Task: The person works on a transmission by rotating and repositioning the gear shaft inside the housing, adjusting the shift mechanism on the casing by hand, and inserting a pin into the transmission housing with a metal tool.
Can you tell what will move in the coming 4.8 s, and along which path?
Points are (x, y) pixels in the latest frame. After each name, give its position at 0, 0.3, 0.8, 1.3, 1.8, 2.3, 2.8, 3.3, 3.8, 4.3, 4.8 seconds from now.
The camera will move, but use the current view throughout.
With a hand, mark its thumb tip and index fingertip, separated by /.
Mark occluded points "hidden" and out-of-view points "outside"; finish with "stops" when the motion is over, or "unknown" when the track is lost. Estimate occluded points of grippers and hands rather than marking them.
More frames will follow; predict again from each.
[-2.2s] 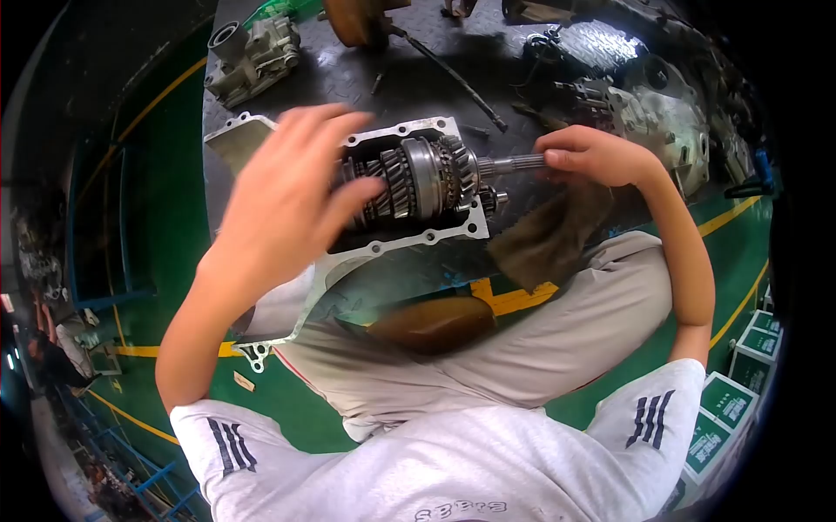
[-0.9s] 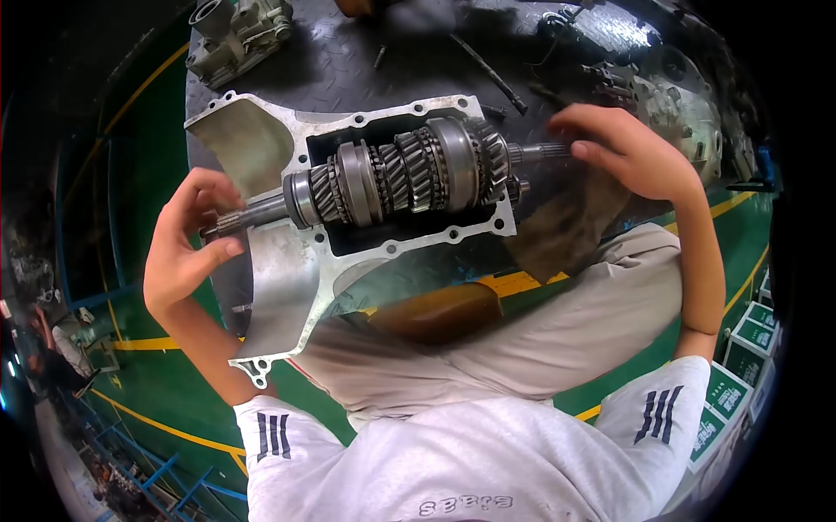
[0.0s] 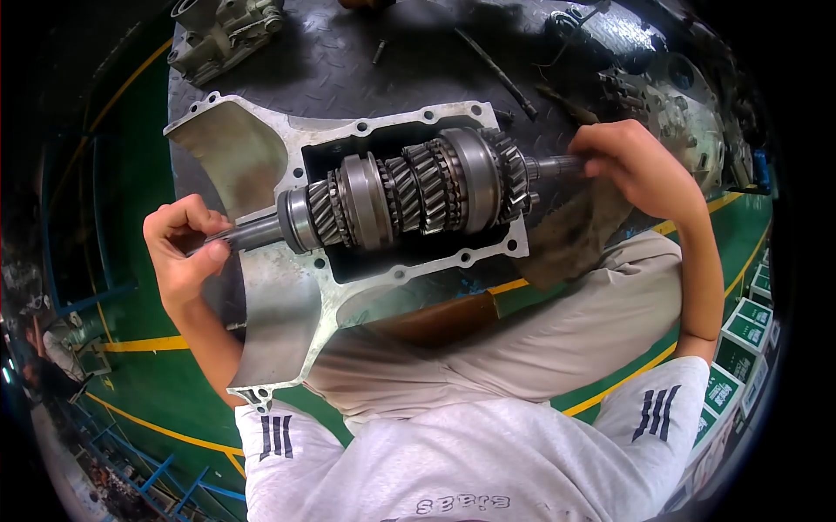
left hand: (221, 245)/(206, 240) (223, 242)/(211, 237) (253, 262)/(226, 228) (237, 258)/(206, 230) (234, 254)/(208, 226) (232, 253)/(212, 224) (223, 243)/(214, 233) (216, 226)/(216, 254) (239, 241)/(233, 219) (244, 257)/(244, 238) (241, 253)/(251, 231)
right hand: (590, 169)/(582, 152) (584, 183)/(573, 135) (591, 176)/(588, 148) (594, 164)/(582, 149) (587, 173)/(587, 144) (580, 169)/(570, 161) (557, 181)/(566, 161) (552, 172)/(550, 156) (562, 210)/(568, 207) (547, 161)/(552, 143) (566, 207)/(558, 216)

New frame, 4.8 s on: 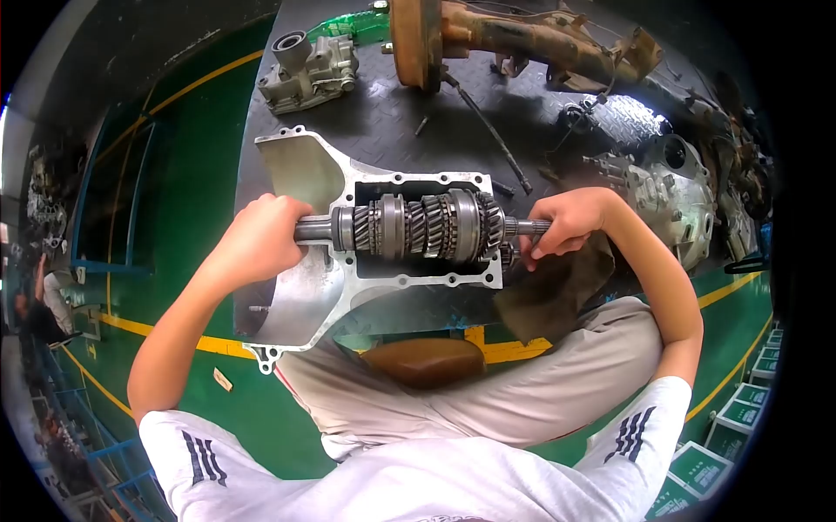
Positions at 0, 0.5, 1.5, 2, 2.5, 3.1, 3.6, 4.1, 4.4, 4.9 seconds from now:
left hand: (291, 245)/(302, 233) (297, 246)/(302, 233) (291, 244)/(282, 220) (287, 224)/(275, 244) (265, 222)/(268, 224) (279, 223)/(278, 218) (277, 228)/(286, 221) (283, 224)/(291, 223) stops
right hand: (540, 260)/(536, 268) (537, 240)/(535, 218) (558, 228)/(561, 240) (560, 229)/(554, 210) (570, 242)/(568, 226) (549, 241)/(553, 228) (541, 234)/(546, 237) (544, 245)/(549, 224) (552, 234)/(548, 224) (551, 240)/(551, 211)

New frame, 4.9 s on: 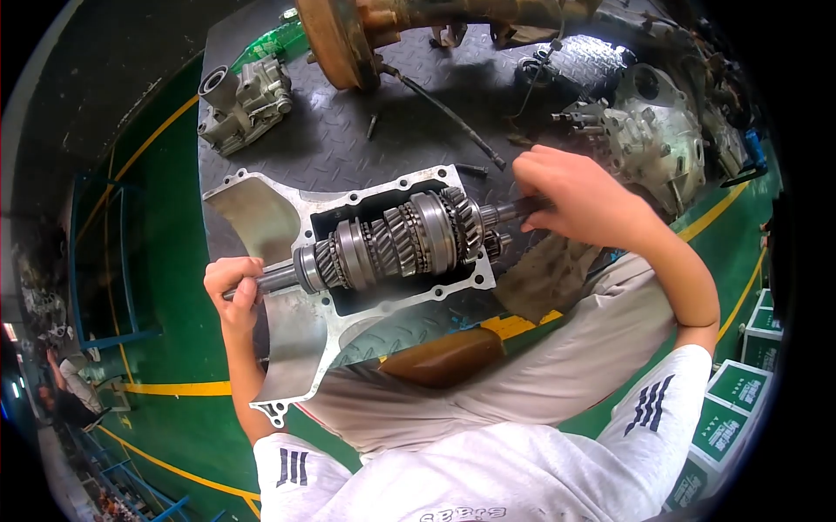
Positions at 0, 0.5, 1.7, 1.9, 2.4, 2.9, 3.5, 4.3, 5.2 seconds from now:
left hand: (251, 279)/(259, 279) (248, 280)/(259, 274) (244, 279)/(255, 271) (248, 279)/(257, 275) (250, 280)/(258, 276) (251, 281)/(260, 274) (249, 278)/(258, 274) (246, 280)/(255, 274) (233, 283)/(245, 269)
right hand: (538, 218)/(530, 187) (555, 207)/(537, 196) (555, 215)/(545, 195) (549, 215)/(545, 192) (555, 205)/(542, 195) (549, 211)/(545, 188) (555, 208)/(548, 193) (546, 209)/(546, 194) (527, 286)/(508, 239)

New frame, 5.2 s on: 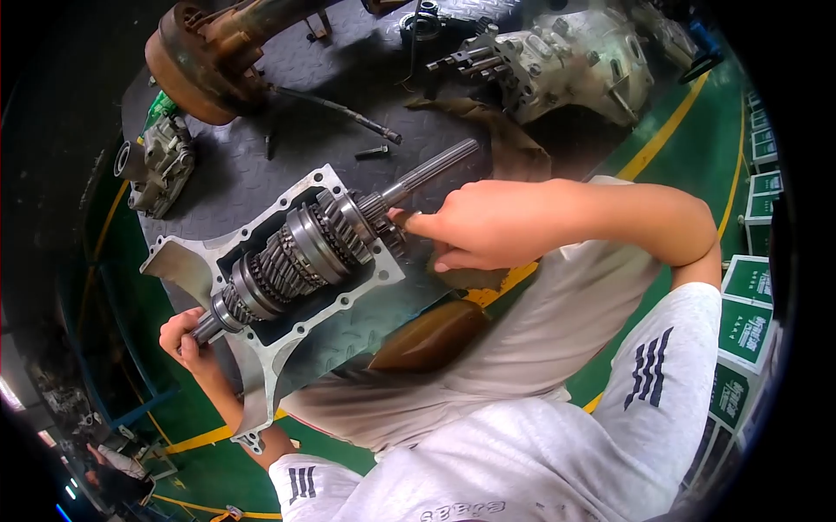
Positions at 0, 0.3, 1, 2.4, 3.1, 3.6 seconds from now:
steel transmission gear shaft: (278, 271) (278, 270) (285, 266) (243, 318) stops
left hand: (184, 338)/(196, 320) (182, 339)/(194, 321) (205, 328)/(206, 319) (195, 333)/(195, 344) stops
right hand: (449, 265)/(417, 217) (415, 248)/(402, 230) (443, 255)/(411, 212) (431, 162)/(441, 159) (445, 153)/(431, 148) (457, 168)/(422, 147)

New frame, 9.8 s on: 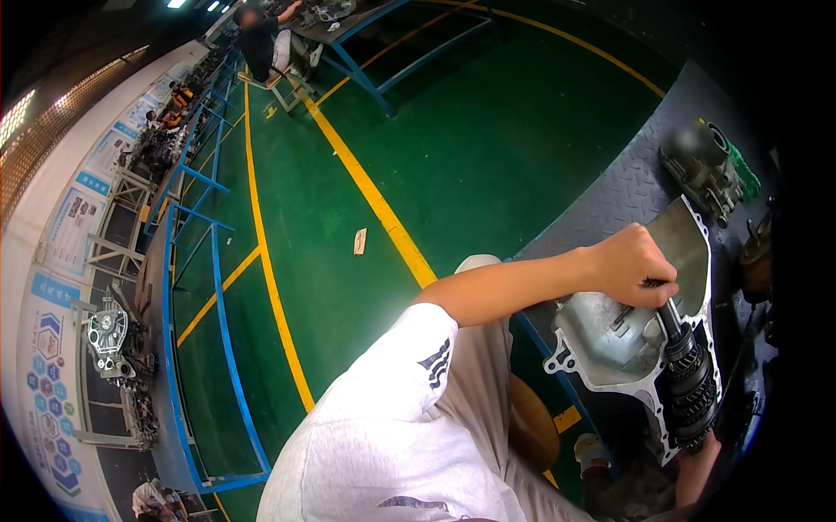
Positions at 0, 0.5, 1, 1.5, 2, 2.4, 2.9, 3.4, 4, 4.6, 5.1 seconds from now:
left hand: (665, 289)/(644, 283) (665, 289)/(645, 283) (665, 289)/(644, 282) (664, 288)/(642, 281) (665, 288)/(642, 281) (665, 289)/(641, 281) (666, 291)/(643, 281) (670, 296)/(676, 278) unknown
right hand: (679, 450)/(691, 426) (682, 450)/(694, 427) (682, 453)/(694, 430) (698, 445)/(696, 448) (691, 455)/(699, 439) (696, 453)/(708, 431) (700, 459)/(705, 437) (698, 457)/(693, 460) (691, 462)/(701, 454) (691, 465)/(700, 459) (695, 459)/(694, 456)

